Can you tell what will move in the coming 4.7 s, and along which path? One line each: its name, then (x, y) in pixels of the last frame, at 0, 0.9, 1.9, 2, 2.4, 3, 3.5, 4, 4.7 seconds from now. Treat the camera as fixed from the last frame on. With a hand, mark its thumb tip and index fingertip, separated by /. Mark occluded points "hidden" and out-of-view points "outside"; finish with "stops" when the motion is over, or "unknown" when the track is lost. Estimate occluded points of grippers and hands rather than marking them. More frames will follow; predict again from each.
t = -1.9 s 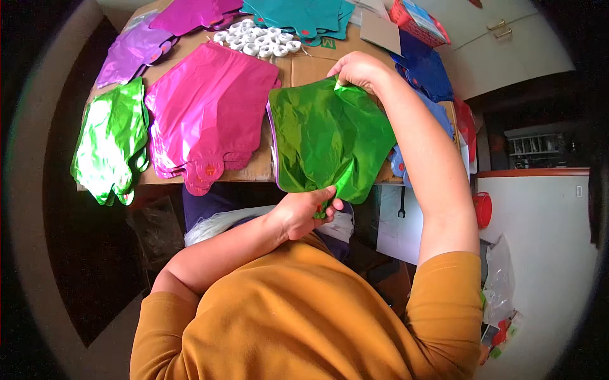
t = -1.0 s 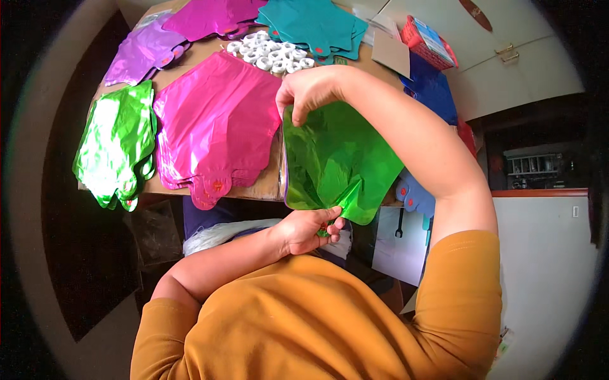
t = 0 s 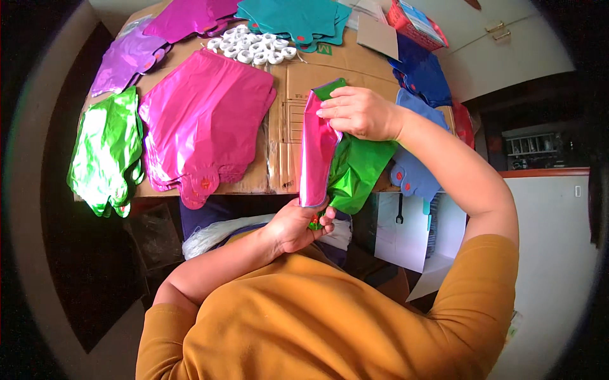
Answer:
stack of green and pink foil balloons: (338, 154) (316, 151) (330, 149) (330, 147) (326, 147) (310, 153) (312, 147) stops
right hand: (339, 125)/(338, 122) (269, 104)/(260, 102) (340, 123)/(332, 120) (339, 122)/(333, 120) (331, 112)/(322, 110) (275, 114)/(261, 102) (315, 95)/(317, 87) (315, 71)/(319, 75) (316, 75)/(323, 84)

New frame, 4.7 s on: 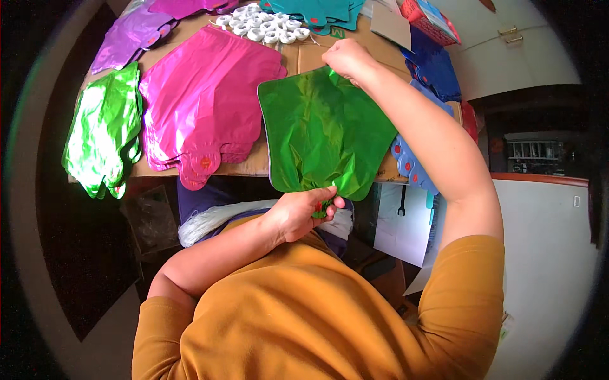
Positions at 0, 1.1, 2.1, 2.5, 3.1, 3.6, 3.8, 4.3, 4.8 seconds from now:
stack of green and pink foil balloons: (324, 131) (330, 134) (343, 134) (342, 134) (340, 135) (342, 133) (342, 130) stops
left hand: (333, 187)/(338, 191) (332, 182)/(335, 188) (326, 184)/(329, 184) (327, 182)/(329, 184) (315, 138)/(310, 130) (314, 139)/(328, 104) (314, 146)/(326, 100) (314, 157)/(324, 97) (315, 167)/(338, 97)
right hand: (327, 59)/(333, 68) (304, 96)/(291, 94) (349, 106)/(352, 103) (348, 109)/(349, 104) (346, 112)/(349, 106) (343, 111)/(345, 106) (366, 125)/(370, 114) (356, 159)/(351, 161) (369, 122)/(372, 117)

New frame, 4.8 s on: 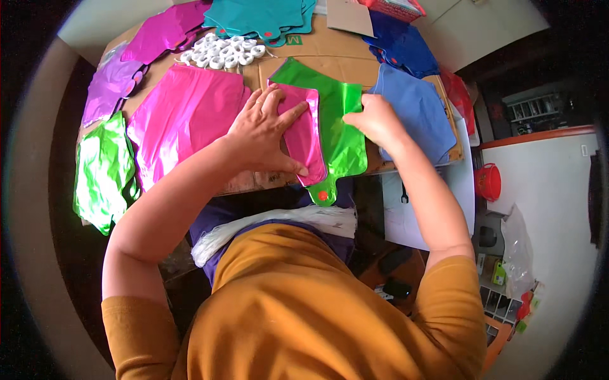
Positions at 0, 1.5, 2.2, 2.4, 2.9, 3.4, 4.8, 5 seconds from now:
stack of green and pink foil balloons: (320, 127) (297, 119) (305, 129) (303, 129) (306, 126) (298, 126) stops
left hand: (299, 173)/(306, 101) (292, 168)/(291, 87) (301, 173)/(302, 104) (302, 173)/(302, 105) (300, 173)/(303, 106) (302, 171)/(300, 104) (293, 151)/(302, 125) (289, 148)/(295, 119)
right hand: (346, 118)/(348, 112) (297, 137)/(297, 108) (309, 107)/(301, 84) (307, 117)/(300, 84) (338, 203)/(325, 164) (294, 128)/(302, 88) stops

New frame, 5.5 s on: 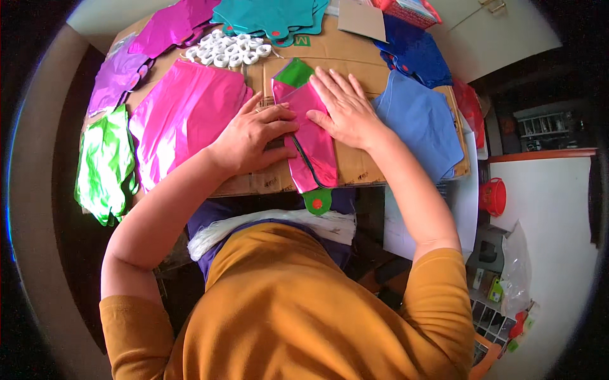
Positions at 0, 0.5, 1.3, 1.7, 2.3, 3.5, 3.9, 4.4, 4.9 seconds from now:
stack of green and pink foil balloons: (306, 131) (305, 130) (300, 158) (301, 161) (298, 159) (295, 121) stops
left hand: (290, 152)/(294, 126) (288, 153)/(297, 124) (280, 176)/(289, 160) (278, 175)/(289, 159) (276, 179)/(285, 163) (280, 150)/(269, 152) (280, 145)/(267, 148) (307, 179)/(319, 143) (312, 196)/(308, 137)
right hand: (310, 113)/(316, 74) (324, 197)/(309, 171) (333, 216)/(311, 180) (328, 177)/(313, 160) (325, 171)/(315, 160) (312, 149)/(320, 154) (315, 146)/(323, 154) stops

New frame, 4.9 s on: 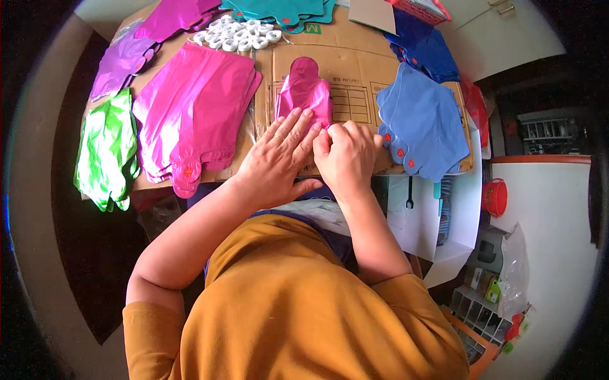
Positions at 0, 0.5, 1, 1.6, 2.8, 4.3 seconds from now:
stack of green and pink foil balloons: (304, 104) (305, 103) (305, 104) (305, 106) (305, 143) (309, 165)
right hand: (323, 131)/(332, 139) (326, 114)/(340, 110) (320, 94)/(324, 96) (324, 82)/(337, 59) (320, 177)/(315, 139) (334, 168)/(326, 154)

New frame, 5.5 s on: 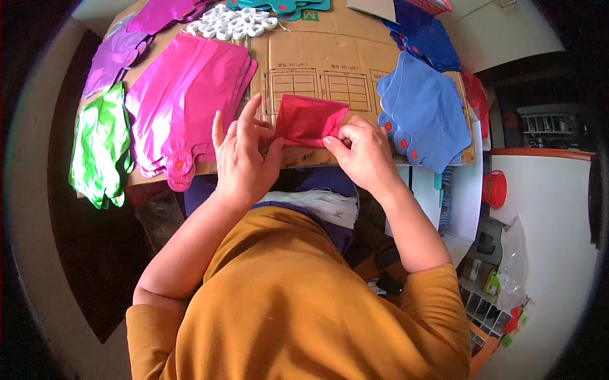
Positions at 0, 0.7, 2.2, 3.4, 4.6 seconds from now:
stack of green and pink foil balloons: (308, 123) (306, 140) (310, 165) (307, 143) (307, 156)
left hand: (275, 140)/(258, 96) (280, 150)/(272, 108) (277, 166)/(290, 157) (279, 155)/(277, 145) (273, 157)/(275, 145)
right hand: (327, 142)/(340, 146) (331, 147)/(336, 145) (338, 156)/(336, 144) (332, 159)/(337, 154) (334, 161)/(335, 154)

